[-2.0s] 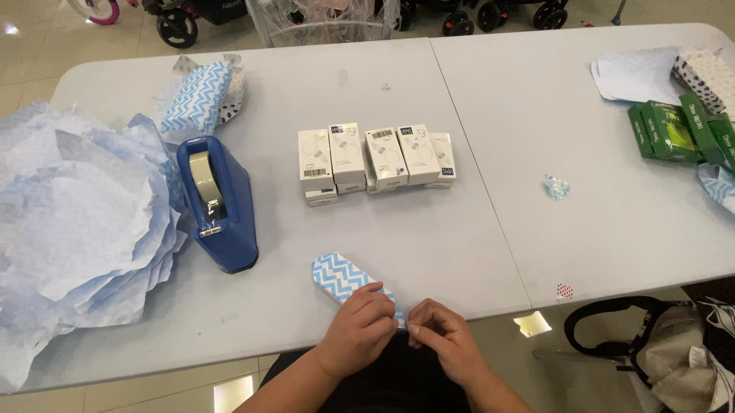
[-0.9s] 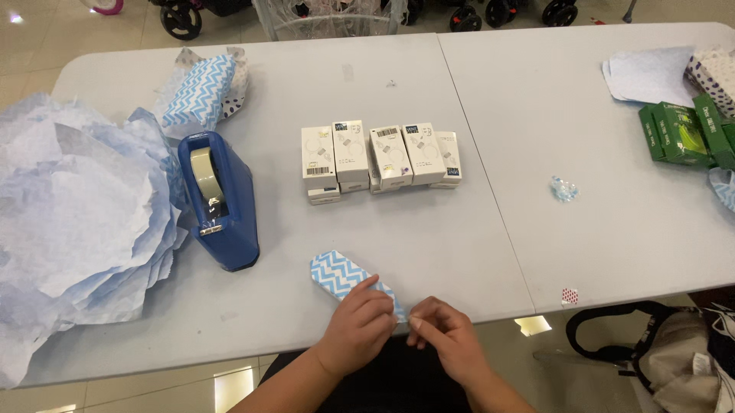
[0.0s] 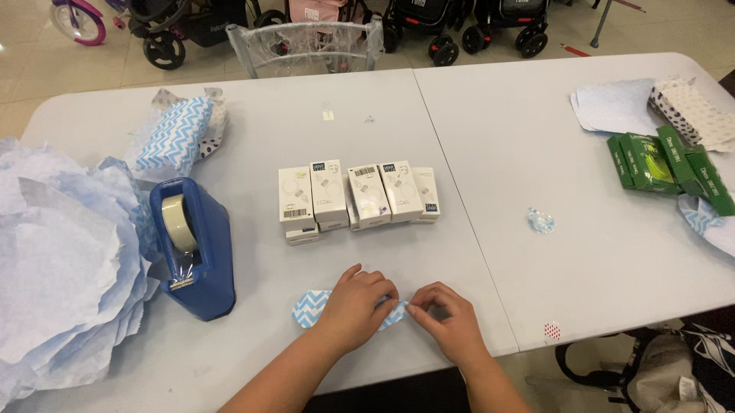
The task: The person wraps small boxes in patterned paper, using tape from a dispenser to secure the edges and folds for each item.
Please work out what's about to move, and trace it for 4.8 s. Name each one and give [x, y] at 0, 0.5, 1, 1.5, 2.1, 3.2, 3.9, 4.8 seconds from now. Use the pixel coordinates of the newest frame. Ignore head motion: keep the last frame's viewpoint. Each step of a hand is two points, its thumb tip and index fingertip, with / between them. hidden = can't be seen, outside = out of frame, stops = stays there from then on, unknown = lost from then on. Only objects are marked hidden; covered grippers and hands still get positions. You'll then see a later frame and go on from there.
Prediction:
blue chevron wrapping paper sheet: [348, 310] [353, 310] [366, 316] [348, 321] [338, 325] [340, 322] [351, 307] [360, 318]
left hand: [394, 301]/[394, 303] [399, 306]/[396, 296] [364, 300]/[381, 288] [348, 315]/[348, 296] [338, 311]/[336, 296] [339, 315]/[331, 293] [357, 338]/[343, 304] [367, 354]/[348, 303]
right hand: [408, 307]/[414, 312] [415, 303]/[419, 308] [401, 337]/[403, 301] [365, 330]/[371, 299] [351, 343]/[350, 337] [366, 344]/[369, 351] [374, 342]/[374, 333] [378, 337]/[382, 344]

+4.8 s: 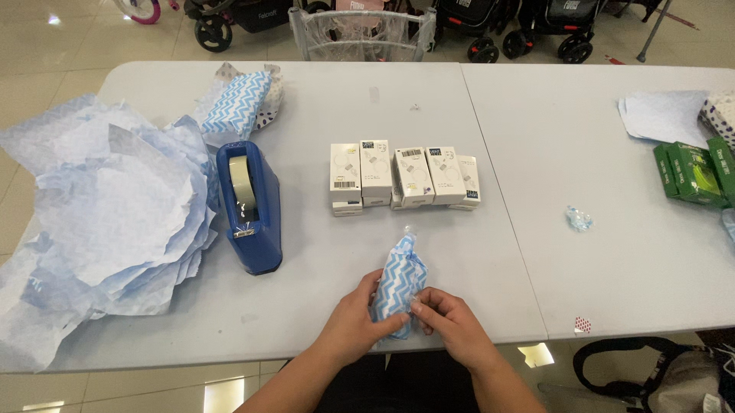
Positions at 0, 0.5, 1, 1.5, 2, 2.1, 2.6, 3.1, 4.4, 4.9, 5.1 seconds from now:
blue chevron wrapping paper sheet: [399, 287] [401, 292] [411, 293] [411, 299] [414, 299] [413, 299] [412, 295] [390, 295] [394, 301] [395, 298] [395, 293]
left hand: [405, 319]/[388, 273] [394, 321]/[391, 271] [401, 320]/[401, 276] [396, 324]/[406, 280] [407, 327]/[407, 278] [402, 329]/[405, 277] [407, 325]/[399, 285] [401, 300]/[394, 288] [394, 298]/[390, 280] [389, 291]/[386, 272] [389, 293]/[381, 269]
right hand: [413, 307]/[416, 314] [415, 310]/[422, 319] [411, 311]/[419, 323] [416, 318]/[423, 328] [409, 327]/[415, 329] [413, 335]/[418, 327] [416, 321]/[415, 321] [404, 326]/[408, 333] [405, 328]/[404, 325] [410, 330]/[433, 328] [413, 320]/[433, 307]

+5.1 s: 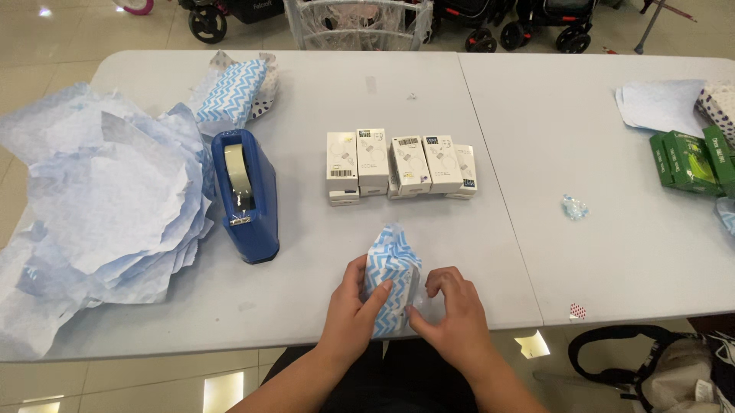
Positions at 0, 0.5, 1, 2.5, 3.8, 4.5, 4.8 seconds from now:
blue chevron wrapping paper sheet: [393, 283] [384, 287] [400, 300] [394, 283] [383, 289] stops
small white light bulb box: hidden [374, 291] [377, 308] [326, 269] [303, 266] [297, 269] [284, 272]
left hand: [388, 282]/[380, 259] [360, 266]/[366, 256] [360, 272]/[370, 264] [314, 267]/[327, 267] [298, 270]/[288, 240] [290, 272]/[289, 242] [274, 271]/[280, 244]
right hand: [411, 310]/[431, 297] [404, 309]/[408, 296] [426, 264]/[433, 262] [438, 251]/[440, 264] [430, 257]/[435, 264] stops

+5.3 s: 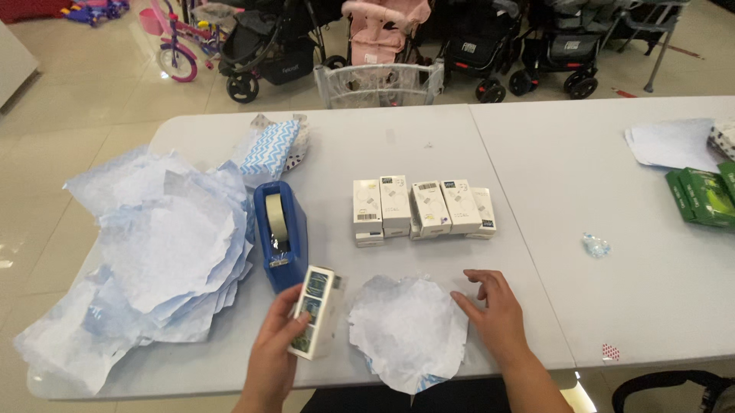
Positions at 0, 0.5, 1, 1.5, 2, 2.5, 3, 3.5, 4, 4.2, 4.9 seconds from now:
blue chevron wrapping paper sheet: [408, 333] [414, 325] [397, 317] [403, 310] [395, 317] [407, 324] [195, 253] [153, 244] [158, 258] [157, 256] [164, 261]
small white light bulb box: [315, 312] [462, 263] [487, 204] stops
left hand: [307, 320]/[310, 293] [380, 325]/[387, 306] [386, 350]/[366, 315] [399, 318]/[400, 285] [383, 372]/[377, 302] [378, 382]/[378, 355] [108, 280]/[111, 273] [187, 278]/[189, 262] [173, 291]/[172, 260] [174, 285]/[177, 267] [186, 301]/[238, 271]
right hand: [454, 295]/[464, 278] [485, 284]/[496, 258] [498, 212]/[505, 209] [383, 306]/[385, 276] [410, 373]/[422, 308] [424, 372]/[433, 315] [442, 361]/[441, 326] [437, 361]/[431, 332] [434, 359]/[436, 339] [433, 359]/[435, 340] [463, 357]/[441, 318]

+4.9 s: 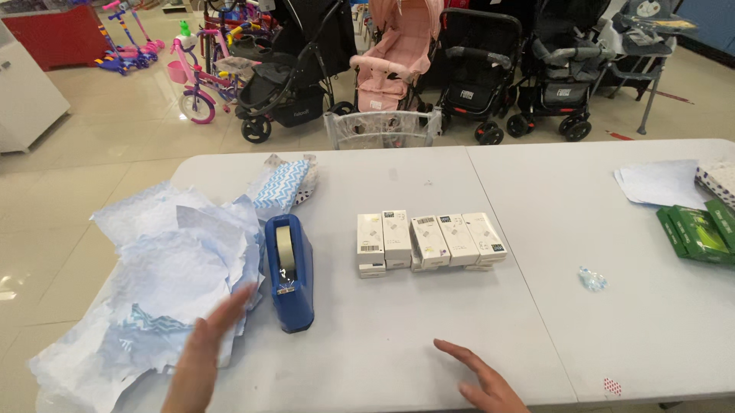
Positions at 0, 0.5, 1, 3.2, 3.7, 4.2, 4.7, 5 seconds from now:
blue chevron wrapping paper sheet: [172, 289] [172, 289] [172, 289] [172, 289] [166, 277] [208, 261] [412, 324] [400, 324]
left hand: [199, 319]/[247, 294] [196, 308]/[257, 251] [249, 308]/[296, 265] [253, 272]/[244, 250] [214, 299]/[198, 274] [257, 303]/[254, 290] [408, 365]/[419, 350] [403, 377]/[408, 321]
right hand: [460, 385]/[439, 346] [593, 308]/[526, 260] [545, 308]/[494, 274] unknown

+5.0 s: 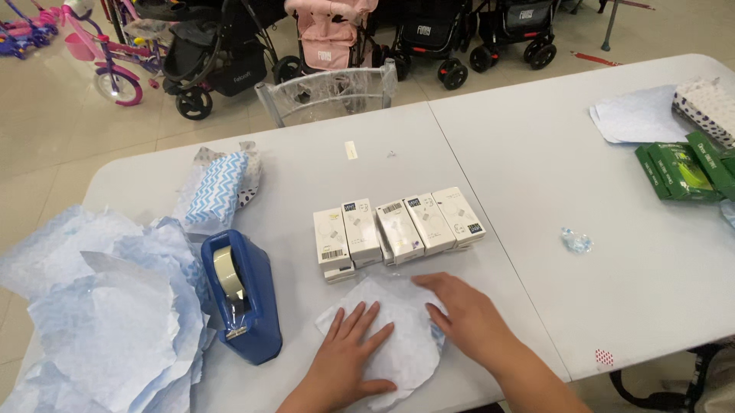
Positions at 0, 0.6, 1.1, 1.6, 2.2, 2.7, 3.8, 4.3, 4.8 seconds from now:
blue chevron wrapping paper sheet: [385, 337] [406, 342] [405, 341] [407, 346] [412, 329] [416, 330] [410, 330] stops
small white light bulb box: [458, 216] [458, 216] [458, 216] [457, 267] [404, 325] [404, 328] [414, 332] stops
left hand: [396, 389]/[393, 325] [389, 395]/[385, 317] [392, 385]/[366, 317] [371, 369]/[363, 330] [364, 368]/[367, 363] [385, 347]/[387, 329] [383, 339]/[379, 328] [412, 365]/[427, 346] [407, 360]/[425, 346]
right hand: [429, 305]/[416, 282] [440, 394]/[431, 321] [454, 260]/[470, 214] [467, 300]/[480, 250] [421, 355]/[412, 310] outside/[413, 360] [448, 342]/[474, 351] [443, 342]/[456, 342] [423, 311]/[426, 308]

